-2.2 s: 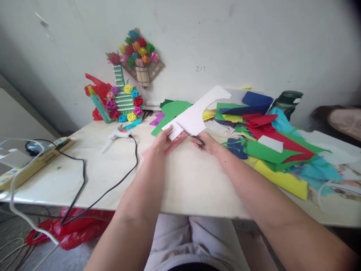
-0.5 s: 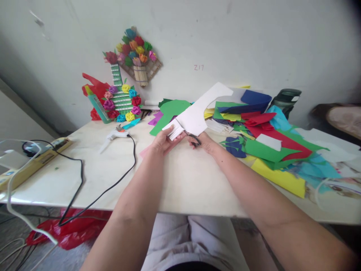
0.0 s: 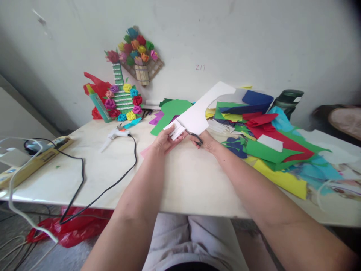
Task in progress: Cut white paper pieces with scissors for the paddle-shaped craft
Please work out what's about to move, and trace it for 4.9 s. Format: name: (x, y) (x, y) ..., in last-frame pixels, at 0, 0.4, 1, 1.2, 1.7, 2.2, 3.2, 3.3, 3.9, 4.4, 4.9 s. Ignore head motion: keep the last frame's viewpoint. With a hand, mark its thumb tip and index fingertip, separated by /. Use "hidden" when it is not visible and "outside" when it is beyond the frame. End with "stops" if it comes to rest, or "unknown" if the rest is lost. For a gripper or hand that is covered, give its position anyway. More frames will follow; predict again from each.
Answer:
black-handled scissors: (191, 135) (191, 135) (191, 136) (191, 136) (191, 136) (191, 136) (196, 134) (198, 134) (200, 144) stops
large white paper sheet with curved cutout: (196, 114) (197, 115) (198, 117) (198, 117) (198, 118) (200, 118) (173, 105) (176, 107) (192, 97) (197, 105) (195, 109)
small ribbed white paper piece: (177, 131) (177, 131) (177, 131) (178, 131) (177, 131) (179, 130) (167, 125) (169, 125) (187, 125) (192, 134) (192, 136)
left hand: (176, 127)/(177, 125) (176, 126)/(176, 124) (177, 128)/(178, 126) (176, 127)/(178, 126) (177, 129)/(177, 126) (178, 128)/(180, 128) (162, 121)/(166, 120) (164, 123)/(168, 120) (182, 124)/(187, 123) (188, 128)/(190, 128) (188, 129)/(190, 130)
right hand: (187, 137)/(190, 137) (186, 138)/(191, 139) (186, 139)/(190, 138) (186, 139)/(190, 137) (184, 140)/(190, 140) (184, 137)/(189, 138) (193, 138)/(198, 137) (197, 138)/(203, 136) (192, 124)/(190, 129) (189, 131)/(190, 131) (188, 133)/(189, 133)

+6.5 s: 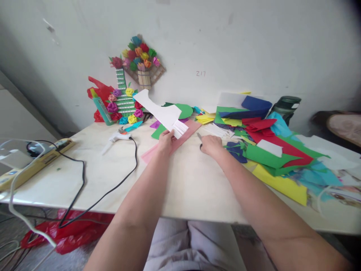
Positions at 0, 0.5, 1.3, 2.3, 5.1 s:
large white paper sheet with curved cutout: (163, 114) (156, 113) (153, 113) (171, 111) (170, 110)
small ribbed white paper piece: (180, 128) (176, 125) (173, 124) (186, 127) (192, 129)
right hand: (205, 147)/(203, 143) (206, 144)/(204, 137) (194, 139)/(196, 143) (187, 145)/(189, 144) (187, 143)/(191, 136)

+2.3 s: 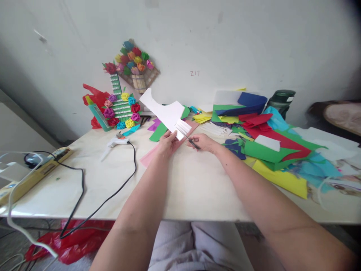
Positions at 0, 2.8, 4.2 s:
black-handled scissors: (192, 142) (192, 142) (190, 150)
large white paper sheet with curved cutout: (166, 113) (166, 112) (181, 109)
left hand: (179, 132)/(178, 130) (178, 131)/(178, 128) (185, 133)/(187, 130)
right hand: (186, 145)/(187, 145) (185, 144)/(189, 136) (186, 139)/(187, 141)

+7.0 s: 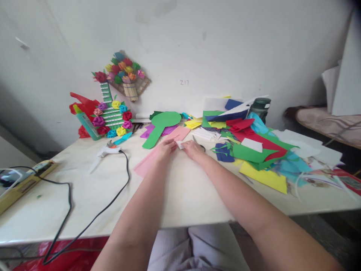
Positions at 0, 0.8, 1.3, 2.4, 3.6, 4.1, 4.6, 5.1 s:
black-handled scissors: (199, 145) (199, 145) (199, 145) (194, 147) (189, 146) (184, 147) (182, 150) (181, 150)
small ribbed white paper piece: (180, 145) (182, 144) (182, 144) (178, 141) (170, 137) stops
left hand: (177, 142)/(175, 140) (183, 145)/(180, 147) (181, 143)/(181, 145) (179, 144)/(178, 143) (174, 141)/(173, 136) stops
right hand: (184, 148)/(181, 146) (186, 139)/(185, 141) (185, 143)/(186, 144) (193, 140)/(195, 141) (192, 148)/(190, 141) (183, 146)/(185, 148) (181, 149)/(186, 151) (180, 149)/(184, 151)

